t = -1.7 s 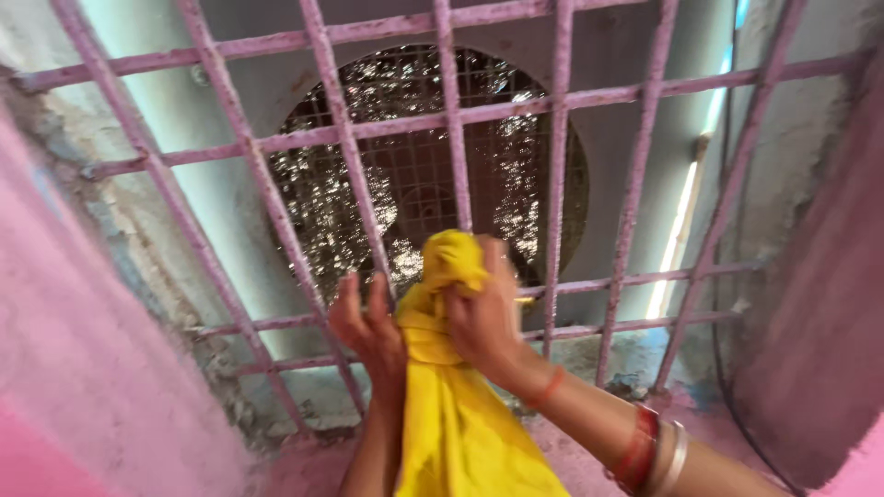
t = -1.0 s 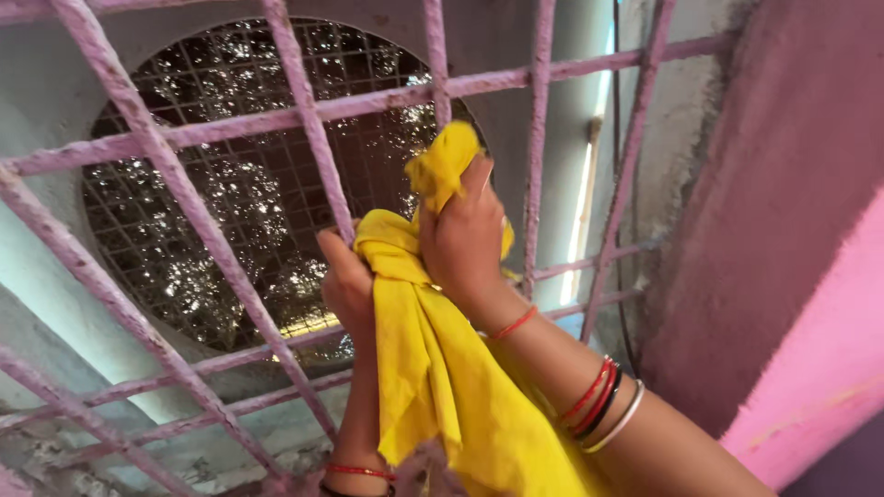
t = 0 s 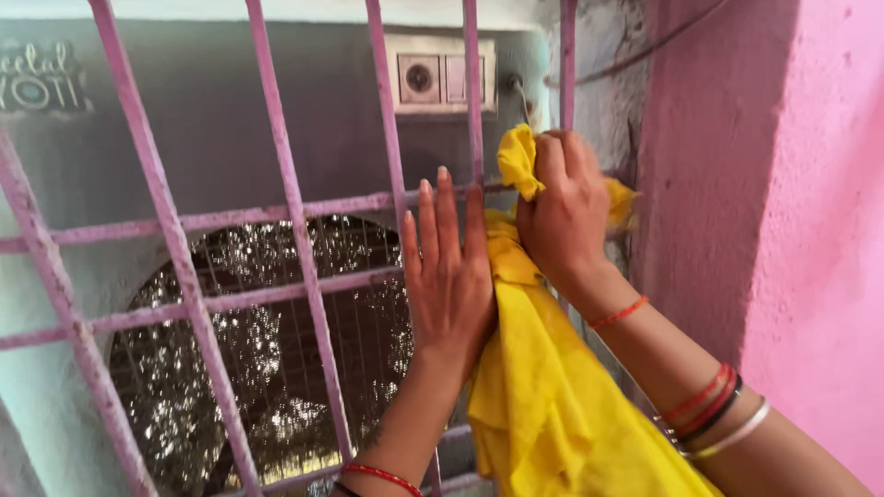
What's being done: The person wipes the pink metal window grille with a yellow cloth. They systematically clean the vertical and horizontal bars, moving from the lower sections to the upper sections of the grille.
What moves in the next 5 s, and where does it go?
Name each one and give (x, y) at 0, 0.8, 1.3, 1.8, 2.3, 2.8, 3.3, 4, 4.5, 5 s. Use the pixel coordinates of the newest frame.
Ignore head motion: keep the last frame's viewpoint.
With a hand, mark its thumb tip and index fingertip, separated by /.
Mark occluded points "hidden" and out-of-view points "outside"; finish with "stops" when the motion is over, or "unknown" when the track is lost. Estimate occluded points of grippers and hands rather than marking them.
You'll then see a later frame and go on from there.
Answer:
yellow cloth: (539, 352) (520, 299) (542, 346) (519, 356) (518, 294) (515, 341) (510, 273) (514, 300) (504, 336) (478, 302)
left hand: (475, 238)/(468, 186) (474, 154)/(465, 142) (447, 222)/(436, 173) (422, 254)/(400, 207) (448, 260)/(397, 214) (428, 239)/(404, 223) (418, 242)/(398, 215) (414, 247)/(403, 228) (412, 242)/(404, 222) (415, 240)/(399, 220)
right hand: (534, 189)/(531, 148) (467, 126)/(477, 111) (498, 127)/(514, 106) (466, 182)/(501, 119) (462, 83)/(491, 55) (463, 201)/(495, 135) (456, 102)/(493, 77) (451, 58)/(499, 33) (468, 145)/(501, 114) (453, 17)/outside

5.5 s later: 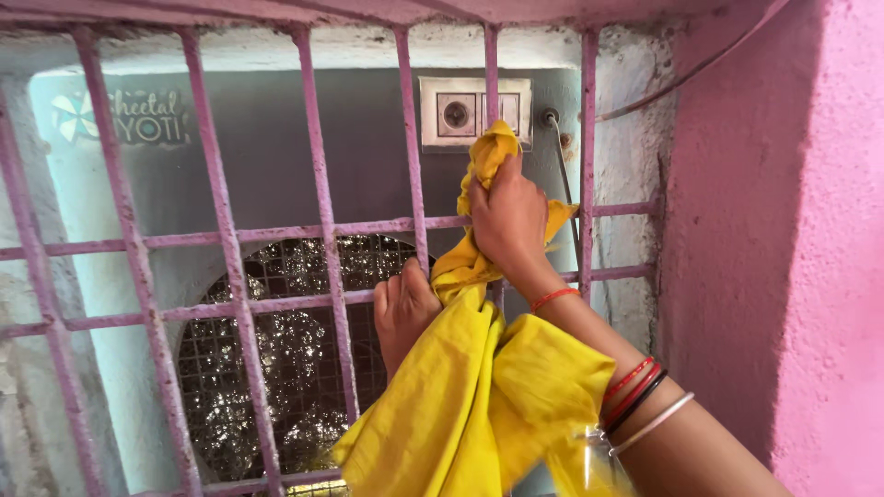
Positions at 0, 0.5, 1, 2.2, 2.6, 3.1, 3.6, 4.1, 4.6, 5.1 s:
yellow cloth: (463, 352) (460, 373) (485, 418) (428, 347) (441, 345) (456, 345) (457, 352) (447, 335) (446, 329) (442, 322)
left hand: (449, 286)/(415, 263) (442, 290)/(456, 253) (483, 369)/(479, 360) (411, 398)/(418, 376) (430, 381)/(435, 369) (408, 326)/(477, 348) (460, 430)/(461, 389) (419, 375)/(427, 350) (459, 373)/(425, 369) (450, 353)/(453, 354)
right hand: (475, 179)/(503, 170) (476, 181)/(507, 163) (480, 191)/(508, 175) (479, 191)/(509, 169) (477, 192)/(506, 170) (477, 198)/(506, 177) (478, 198)/(507, 182) (474, 200)/(501, 185) (470, 201)/(497, 183) (469, 214)/(491, 188)

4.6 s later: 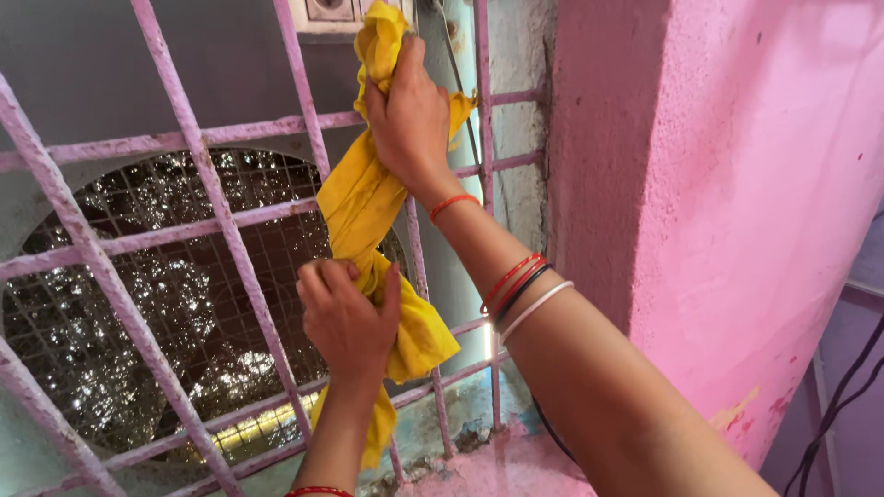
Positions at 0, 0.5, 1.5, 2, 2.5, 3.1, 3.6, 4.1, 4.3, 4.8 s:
yellow cloth: (363, 228) (357, 222) (364, 198) (372, 205) (384, 158) (380, 161) (381, 162) (389, 218) (391, 204) (378, 167)
left hand: (383, 269)/(347, 271) (371, 253)/(372, 255) (337, 252)/(364, 269) (339, 244)/(364, 247) (346, 234)/(373, 251) (353, 242)/(372, 257) (349, 244)/(369, 257) (359, 254)/(375, 260) (357, 254)/(372, 258) (352, 253)/(360, 255)
right hand: (370, 80)/(399, 56) (372, 96)/(393, 60) outside (368, 33)/(407, 14) outside outside outside (379, 67)/(417, 29) (403, 8)/(396, 53) outside

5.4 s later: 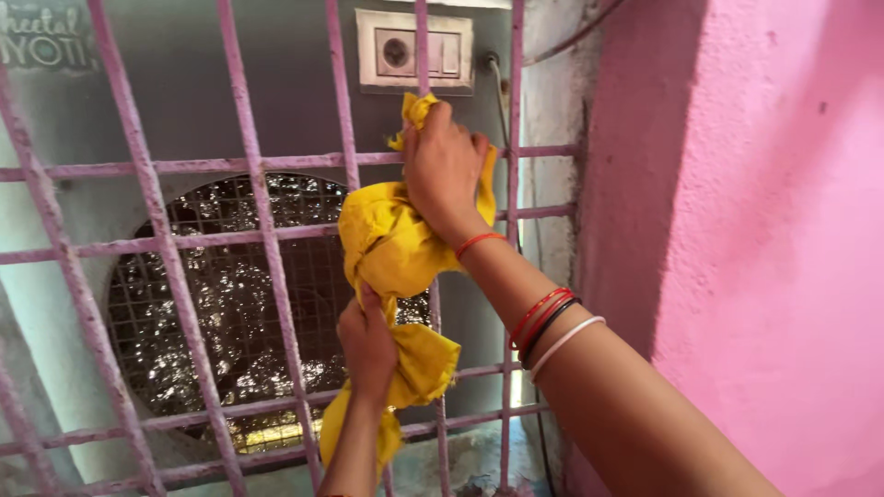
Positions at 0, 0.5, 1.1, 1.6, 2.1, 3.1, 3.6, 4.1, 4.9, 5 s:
yellow cloth: (391, 255) (392, 259) (396, 245) (391, 253) (394, 235) (392, 237) (404, 221) (400, 201) (403, 221) (405, 232)
left hand: (367, 286)/(384, 290) (385, 300)/(379, 301) (387, 250)/(341, 211) (397, 185)/(337, 63) (344, 86)/(329, 110) (341, 92)/(330, 114) (341, 91)/(328, 115) (336, 87)/(324, 110) stops
right hand: (408, 125)/(432, 123) (408, 123)/(433, 121) (408, 122)/(431, 120) (413, 119)/(435, 116) (396, 61)/(426, 52) (386, 81)/(418, 76) (391, 11)/(418, 20) outside (375, 37)/outside (370, 83)/(379, 8)

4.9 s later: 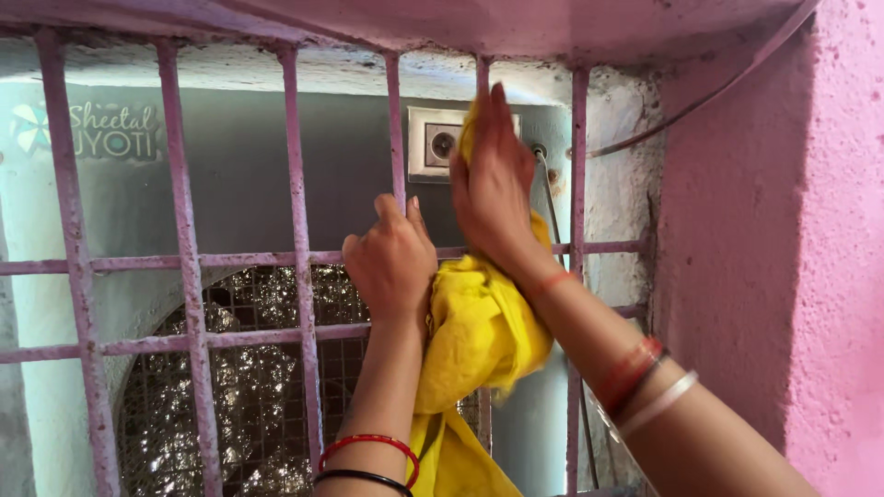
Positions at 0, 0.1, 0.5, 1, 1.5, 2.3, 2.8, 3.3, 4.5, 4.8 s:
yellow cloth: (477, 331) (479, 344) (471, 350) (481, 289) (485, 280) (481, 285) (481, 270) (480, 310) (476, 346) (485, 298)
right hand: (454, 152)/(483, 93) (446, 193)/(462, 128) (466, 226)/(470, 193) (463, 123)/(464, 110) (469, 122)/(472, 106) (452, 121)/(457, 117) (452, 87)/(459, 76) (467, 184)/(472, 181) (448, 215)/(459, 207) (459, 130)/(470, 125)

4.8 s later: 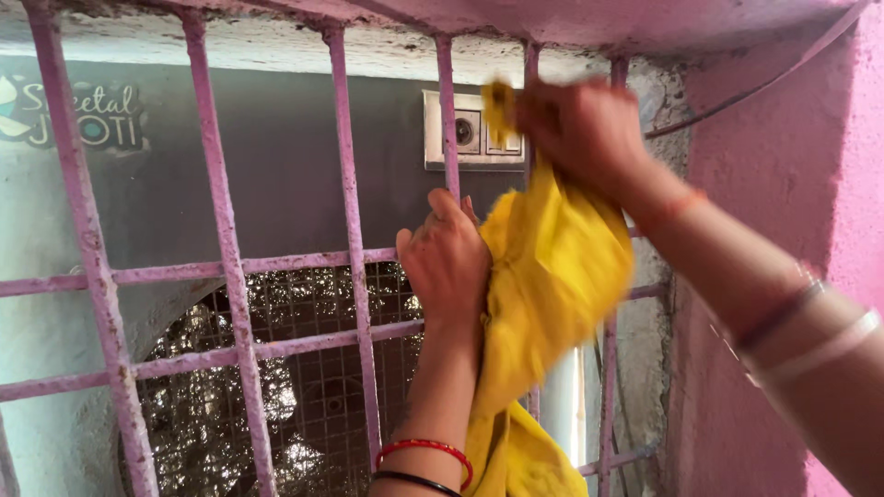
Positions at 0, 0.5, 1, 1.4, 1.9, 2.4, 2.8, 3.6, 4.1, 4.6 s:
yellow cloth: (546, 290) (550, 351) (547, 312) (544, 312) (549, 363) (531, 278) (533, 367) (535, 365) (531, 284) (533, 383)
right hand: (520, 118)/(529, 112) (511, 226)/(523, 218) (512, 128)/(527, 127) (511, 147)/(524, 136) (510, 227)/(528, 221) (517, 64)/(556, 66) (516, 212)/(539, 221) (510, 216)/(530, 219) (500, 64)/(513, 73) (517, 228)/(537, 225)

